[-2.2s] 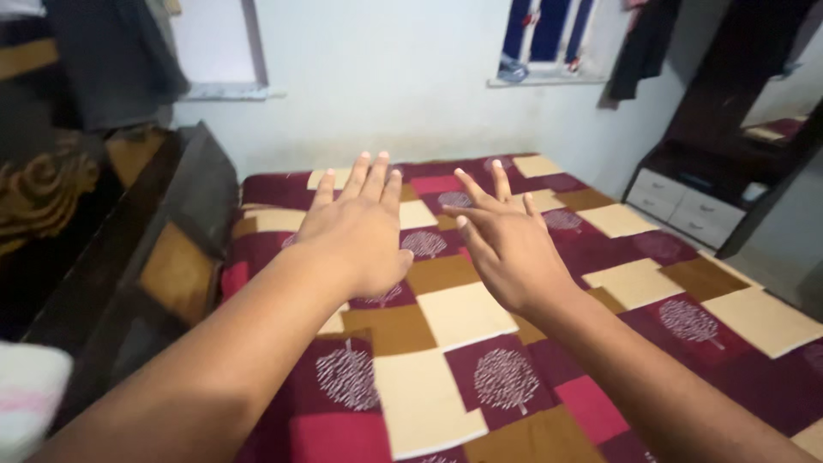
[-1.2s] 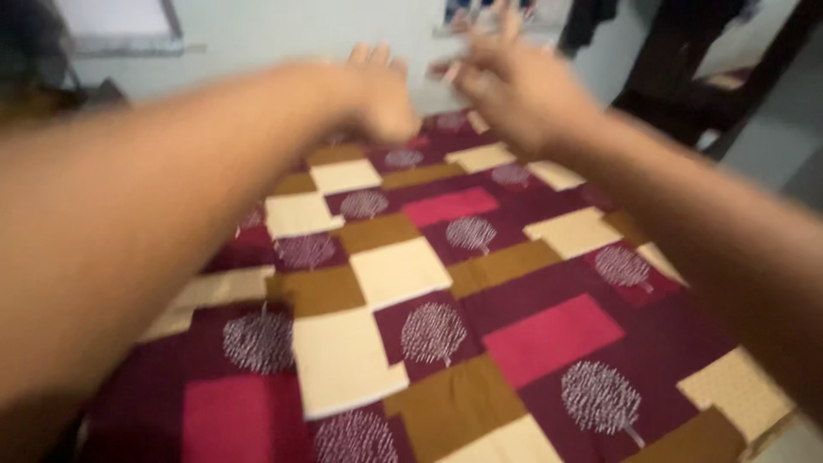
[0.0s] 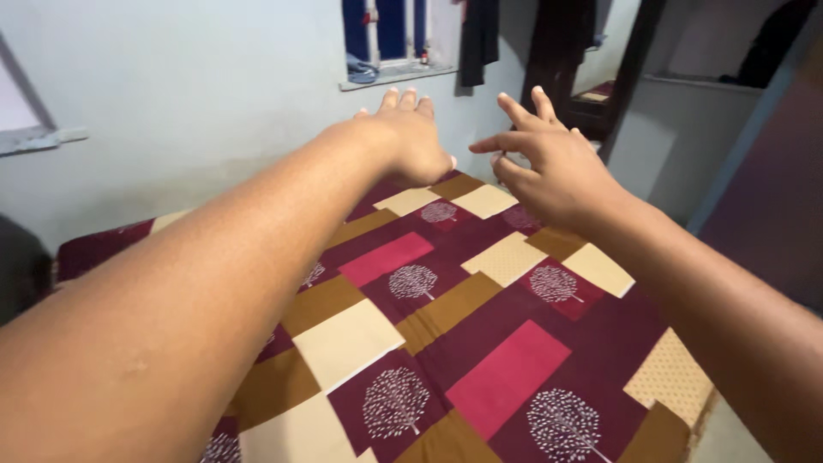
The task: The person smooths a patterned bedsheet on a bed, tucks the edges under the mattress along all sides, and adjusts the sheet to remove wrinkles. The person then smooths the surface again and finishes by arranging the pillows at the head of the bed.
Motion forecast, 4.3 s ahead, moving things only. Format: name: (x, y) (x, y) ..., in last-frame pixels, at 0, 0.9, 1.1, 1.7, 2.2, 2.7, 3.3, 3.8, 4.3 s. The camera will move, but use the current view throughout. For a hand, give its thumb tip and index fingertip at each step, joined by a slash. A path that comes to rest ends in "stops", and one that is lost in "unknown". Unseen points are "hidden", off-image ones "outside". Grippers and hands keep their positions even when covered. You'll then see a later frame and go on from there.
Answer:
left hand: (452, 166)/(422, 96) (480, 178)/(459, 109) (491, 177)/(470, 110) (548, 138)/(521, 91) (573, 126)/(538, 85) (562, 108)/(527, 71) (560, 94)/(519, 64) (517, 101)/(479, 75) (488, 115)/(447, 96)
right hand: (495, 166)/(474, 152) (562, 178)/(531, 161) (578, 183)/(546, 168) (630, 159)/(596, 148) (660, 135)/(631, 128) (647, 112)/(626, 112) (599, 95)/(583, 95) (575, 98)/(559, 99) (529, 103)/(517, 106)

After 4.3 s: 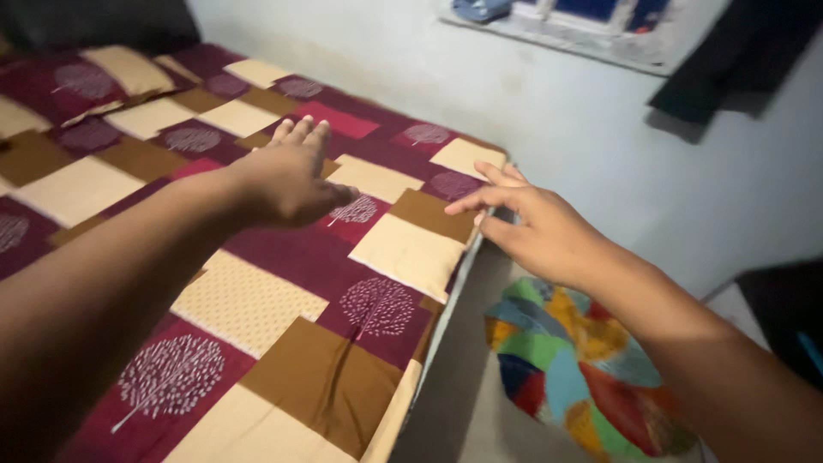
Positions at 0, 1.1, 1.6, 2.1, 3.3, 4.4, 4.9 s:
maroon patchwork bedsheet: (238, 244) (274, 257) (220, 291) (251, 303) (225, 294) (239, 280) (256, 271)
left hand: (356, 193)/(316, 120) (312, 257)/(262, 239) (299, 271)/(246, 255) (282, 281)/(267, 287) (325, 348)/(282, 339) (344, 361)/(314, 346) (289, 335)/(278, 347)
right hand: (480, 225)/(452, 212) (315, 229)/(297, 214) (298, 243)/(276, 217) (270, 221)/(246, 202) (289, 266)/(269, 255) (288, 325)/(277, 321) (298, 328)/(293, 322)

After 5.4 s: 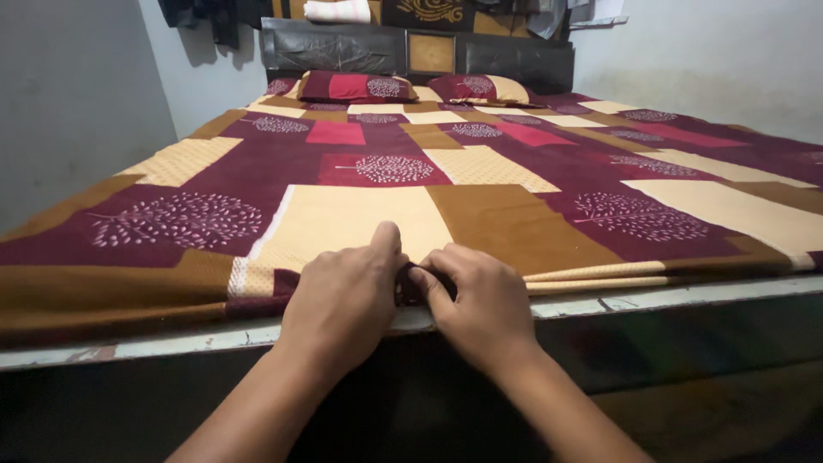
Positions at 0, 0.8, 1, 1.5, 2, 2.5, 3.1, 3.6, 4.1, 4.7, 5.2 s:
maroon patchwork bedsheet: (411, 174) (404, 162) (414, 167) (415, 165) (402, 168) (421, 167) (413, 180) (384, 218) (382, 228) (387, 230) (419, 261)
left hand: (401, 261)/(382, 261) (433, 281)/(387, 308) (426, 272)/(368, 316) (417, 274)/(415, 301) (417, 281)/(405, 300) (412, 296)/(418, 296) (409, 291)/(381, 313) (403, 294)/(382, 300) (380, 280)/(363, 289) (391, 288)/(371, 308) (401, 319)/(386, 335)
right hand: (413, 273)/(426, 277) (439, 287)/(428, 281) (436, 290)/(432, 293) (441, 305)/(451, 313) (442, 316)/(433, 314) (446, 332)/(440, 321) (429, 324)/(438, 320) (435, 302)/(436, 309) (417, 288)/(423, 304) (422, 289)/(428, 307) (433, 307)/(438, 321)

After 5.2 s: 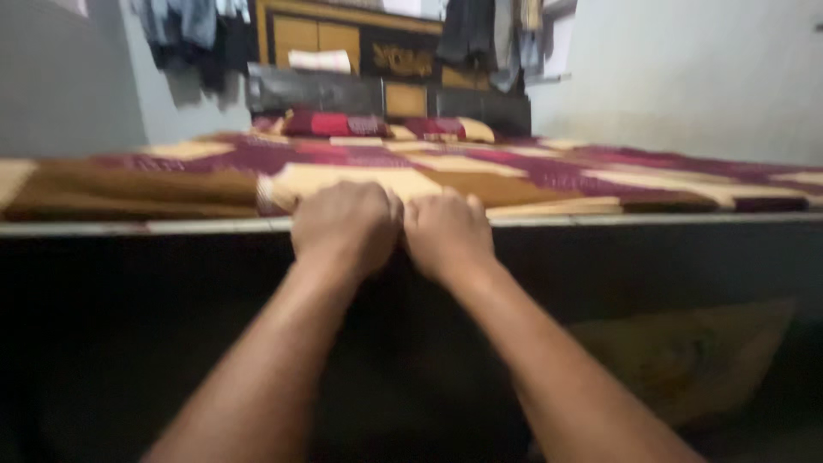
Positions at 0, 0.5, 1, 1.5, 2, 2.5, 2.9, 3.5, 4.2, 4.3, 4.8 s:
maroon patchwork bedsheet: (399, 165) (418, 174) (395, 156) (396, 127) (377, 97) (390, 98) (394, 100) (386, 110) (377, 119) (377, 117) (370, 116)
left hand: (387, 193)/(377, 217) (407, 202)/(389, 237) (409, 185)/(404, 215) (401, 175)/(394, 199) (364, 100)/(386, 135) (320, 110)/(350, 133) (290, 152)/(356, 179) (317, 151)/(342, 139) (346, 165)/(362, 172) (348, 161)/(359, 163) (360, 159)/(367, 173)
right hand: (409, 202)/(414, 223) (421, 221)/(424, 236) (426, 205)/(426, 213) (422, 196)/(416, 199) (421, 187)/(414, 190) (419, 190)/(412, 186) (423, 190)/(411, 165) (423, 216)/(425, 200) (422, 221)/(449, 231) (423, 221)/(450, 230) (436, 215)/(448, 218)

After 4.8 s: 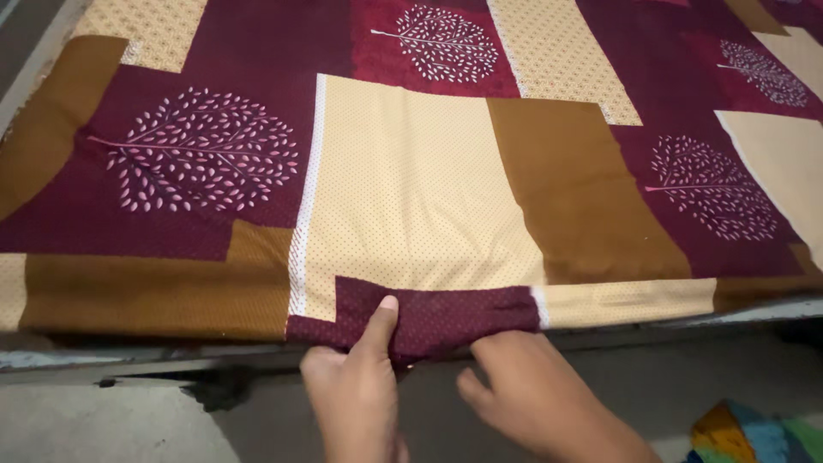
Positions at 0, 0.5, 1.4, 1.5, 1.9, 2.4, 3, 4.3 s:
maroon patchwork bedsheet: (411, 167) (409, 173) (416, 147) (420, 147) (465, 138) (505, 154) (458, 173) (458, 151)
left hand: (390, 304)/(395, 316) (387, 305)/(394, 320) (424, 339)/(423, 320) (424, 324)/(417, 316) (441, 268)/(357, 276) (421, 232)/(402, 250) (358, 250)/(378, 241) (311, 283)/(343, 240)
right hand: (463, 379)/(474, 363) (474, 353)/(468, 289) (451, 323)/(435, 306) (447, 325)/(436, 309) (466, 330)/(452, 301) (460, 356)/(444, 317) (450, 361)/(440, 313) (471, 384)/(451, 308)

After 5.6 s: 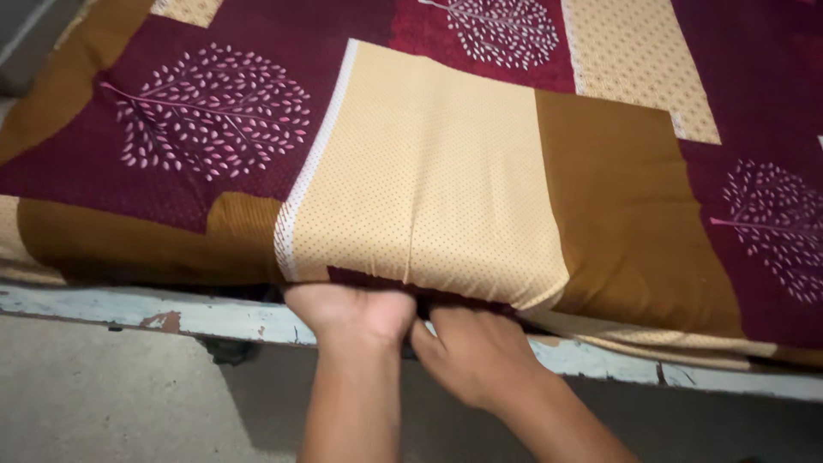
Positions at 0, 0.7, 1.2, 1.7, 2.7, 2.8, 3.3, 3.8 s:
maroon patchwork bedsheet: (424, 154) (441, 128) (436, 134) (377, 152) (374, 131) (378, 131) (380, 140) (394, 137)
left hand: (285, 233)/(334, 177) (142, 240)/(232, 189) (141, 234)/(234, 168) (165, 208)/(225, 162) (88, 197)/(161, 167) (77, 222)/(144, 181) (94, 214)/(151, 172) (29, 254)/(64, 259)
right hand: (416, 327)/(441, 330) (406, 307)/(436, 313) (405, 306)/(432, 332) (319, 286)/(337, 283) (312, 302)/(333, 294) (309, 300)/(330, 285) (311, 292)/(332, 276) (320, 291)/(345, 286)

